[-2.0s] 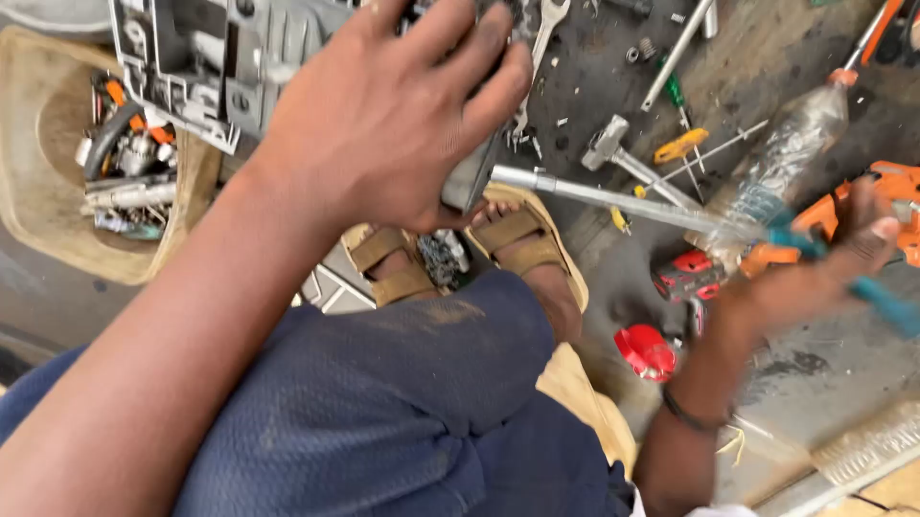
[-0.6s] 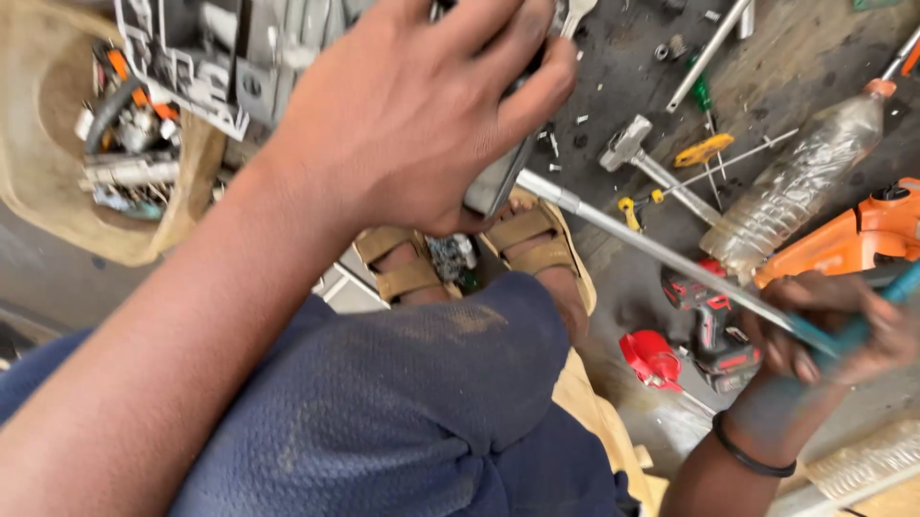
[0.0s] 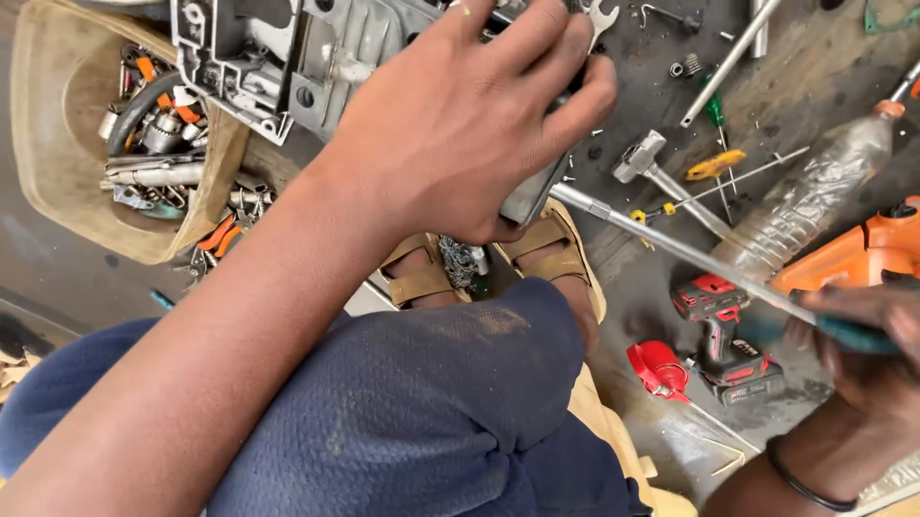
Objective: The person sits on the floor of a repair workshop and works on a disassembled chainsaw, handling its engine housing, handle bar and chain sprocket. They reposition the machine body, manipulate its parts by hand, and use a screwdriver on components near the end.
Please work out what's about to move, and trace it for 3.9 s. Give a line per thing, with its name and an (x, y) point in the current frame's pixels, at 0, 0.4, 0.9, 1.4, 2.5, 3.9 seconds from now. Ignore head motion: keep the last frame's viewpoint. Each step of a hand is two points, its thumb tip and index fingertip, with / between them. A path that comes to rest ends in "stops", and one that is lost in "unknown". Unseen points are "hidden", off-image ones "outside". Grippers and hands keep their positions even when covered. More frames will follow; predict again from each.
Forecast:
teal T-handle socket wrench: (733, 276) (722, 283) (713, 275) (690, 270) (700, 254) (700, 246)
grey chainsaw engine body: (367, 79) (376, 85) (358, 68) (367, 78) (340, 80) (339, 77)
left hand: (490, 210)/(586, 54) (506, 225)/(590, 70) (477, 237)/(581, 70) (498, 234)/(585, 62) (485, 226)/(570, 67) (473, 226)/(561, 73)
right hand: (918, 311)/(843, 293) outside/(902, 293) (876, 330)/outside (853, 279)/(763, 294) (781, 305)/(797, 272) (755, 291)/(770, 276)

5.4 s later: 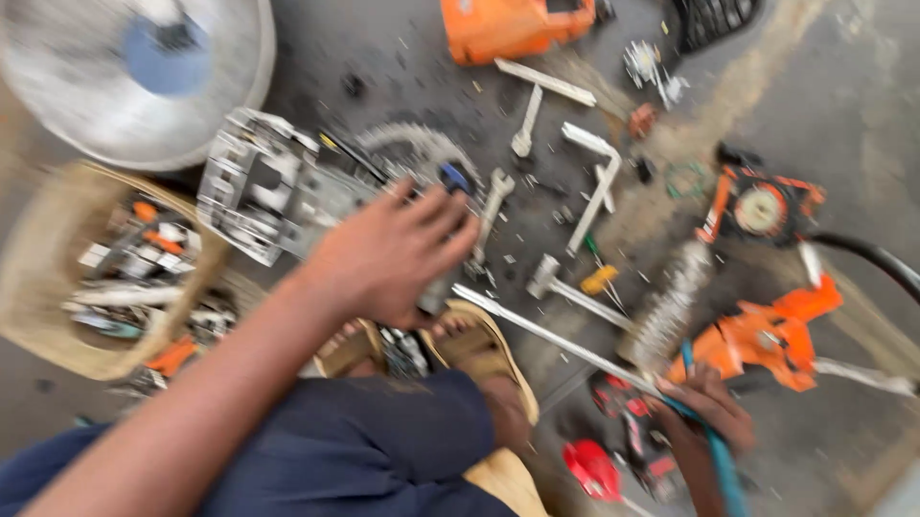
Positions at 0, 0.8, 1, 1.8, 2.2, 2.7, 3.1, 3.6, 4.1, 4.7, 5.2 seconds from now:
teal T-handle socket wrench: (597, 356) (608, 362) (604, 373) (591, 366) (638, 344) (617, 330) (620, 333) (599, 340) (631, 325) (618, 329) (616, 311)
grey chainsaw engine body: (331, 208) (336, 231) (339, 231) (360, 246) (361, 238) (358, 236) (356, 234) (350, 232) (351, 223) stops
left hand: (446, 328)/(477, 212) (449, 332)/(479, 226) (438, 333)/(478, 231) (443, 336)/(480, 244) (456, 338)/(481, 237) (452, 335)/(482, 237) (452, 336)/(482, 234) (446, 336)/(480, 231) stops
right hand: (647, 400)/(670, 384) (667, 394)/(666, 373) (672, 396)/(671, 397) (654, 365)/(657, 391) (700, 361)/(711, 388) (683, 348)/(687, 368) (691, 353)/(691, 369) (651, 364)/(663, 365) (709, 337)/(685, 333) (676, 351)/(688, 348) (663, 342)/(674, 329)

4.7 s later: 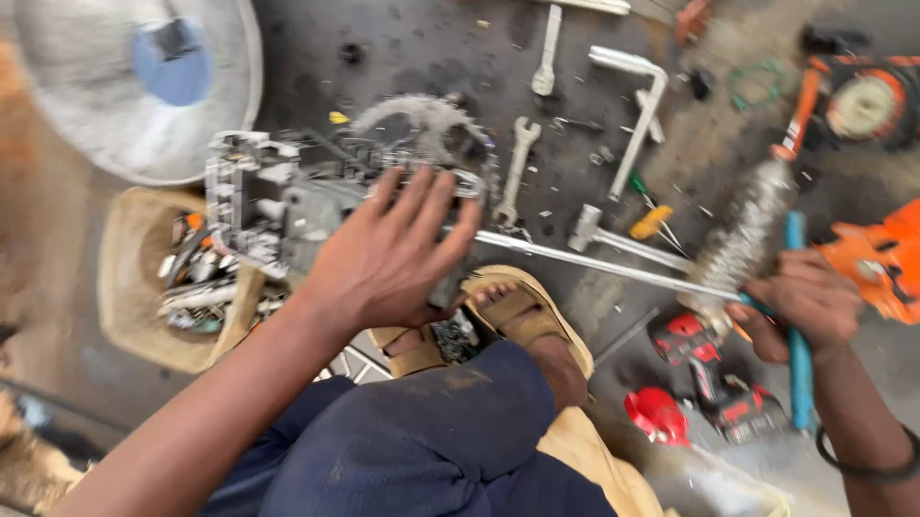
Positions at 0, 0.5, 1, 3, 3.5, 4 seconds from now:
teal T-handle socket wrench: (661, 280) (651, 256) (722, 269) hidden hidden hidden
grey chainsaw engine body: (333, 215) (339, 214) (326, 223) (340, 177) stops
orange chainsaw handle assembly with black bar: (880, 261) (880, 261) (880, 261) outside outside (621, 136)
left hand: (445, 312)/(468, 201) (463, 296)/(467, 193) (474, 206)/(389, 113) unknown
right hand: (735, 299)/(751, 295) (718, 290)/(731, 273) (750, 338)/(766, 345) outside (811, 375)/(835, 377) (583, 277)/(596, 249)

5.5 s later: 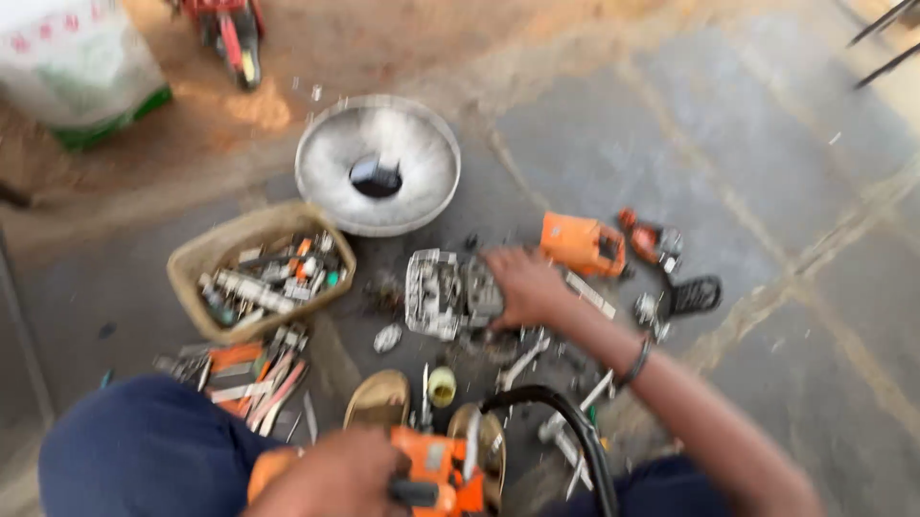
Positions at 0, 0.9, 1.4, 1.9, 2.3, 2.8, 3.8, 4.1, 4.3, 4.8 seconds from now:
grey chainsaw engine body: (467, 292) (583, 343) (530, 394) (744, 380) (893, 369) (759, 324) (576, 340) (573, 346) (566, 334) (557, 327)
orange chainsaw handle assembly with black bar: (438, 467) (315, 353) (393, 301) (441, 276) (542, 295) (497, 318) (473, 324) (471, 327) (470, 311) (467, 313)
left hand: (403, 504)/(400, 478) (254, 391)/(225, 386) (358, 298)/(335, 324) (399, 309)/(380, 304) (487, 318)/(477, 299) (435, 343)/(437, 322) (437, 338)/(439, 311) (442, 339)/(443, 310) (444, 324)/(448, 291) (444, 323)/(447, 289)
right hand: (491, 333)/(480, 251) (607, 343)/(625, 318) (611, 411)/(570, 383) (770, 415)/(729, 362) outside (752, 355)/(824, 322) (606, 369)/(605, 301) (605, 366)/(592, 300) (578, 367)/(581, 297) (572, 362)/(568, 287)

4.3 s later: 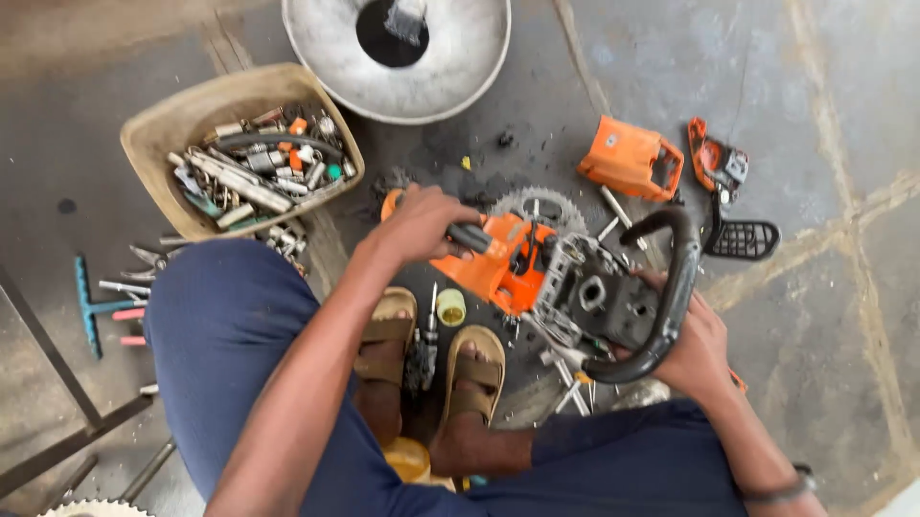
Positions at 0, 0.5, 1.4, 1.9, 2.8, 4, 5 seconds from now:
left hand: (466, 267)/(476, 228) (467, 268)/(476, 227) (526, 233)/(549, 215) (543, 227)/(544, 207) (626, 214)/(632, 183) (506, 244)/(513, 212) (508, 272)/(522, 244)
right hand: (616, 350)/(641, 275) (611, 345)/(631, 263) (602, 339)/(634, 263) (606, 342)/(634, 264) (595, 333)/(625, 255) (578, 338)/(607, 260) (599, 340)/(614, 255)

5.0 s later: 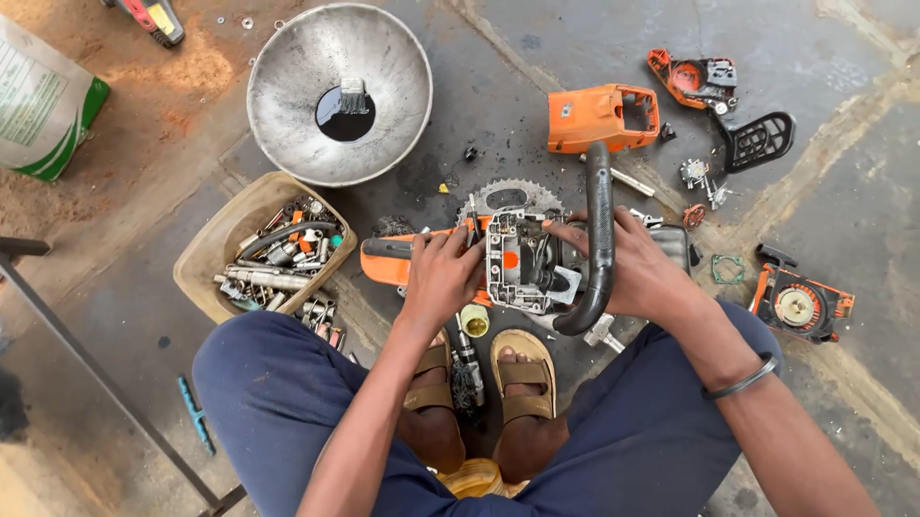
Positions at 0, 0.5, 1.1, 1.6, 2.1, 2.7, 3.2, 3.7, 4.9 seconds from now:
grey chainsaw engine body: (563, 263) (560, 260) (547, 257) stops
orange chainsaw handle assembly with black bar: (467, 270) (456, 257) (453, 262) (454, 258) (447, 261) (436, 271) (442, 275) (441, 273) (440, 262)
left hand: (480, 268)/(481, 240) (472, 272)/(469, 253) (464, 262)/(467, 233) (462, 269)/(466, 255) (458, 262)/(461, 256) (453, 223)/(457, 194) (451, 253)/(442, 242) (450, 256)/(449, 248) (444, 269)/(446, 254)
right hand: (574, 302)/(550, 221) (564, 301)/(536, 216) (553, 299)/(532, 216) (552, 299)/(532, 213) (549, 302)/(530, 215) (549, 308)/(531, 215) (548, 301)/(531, 215) (548, 304)/(531, 212) (554, 280)/(533, 215)

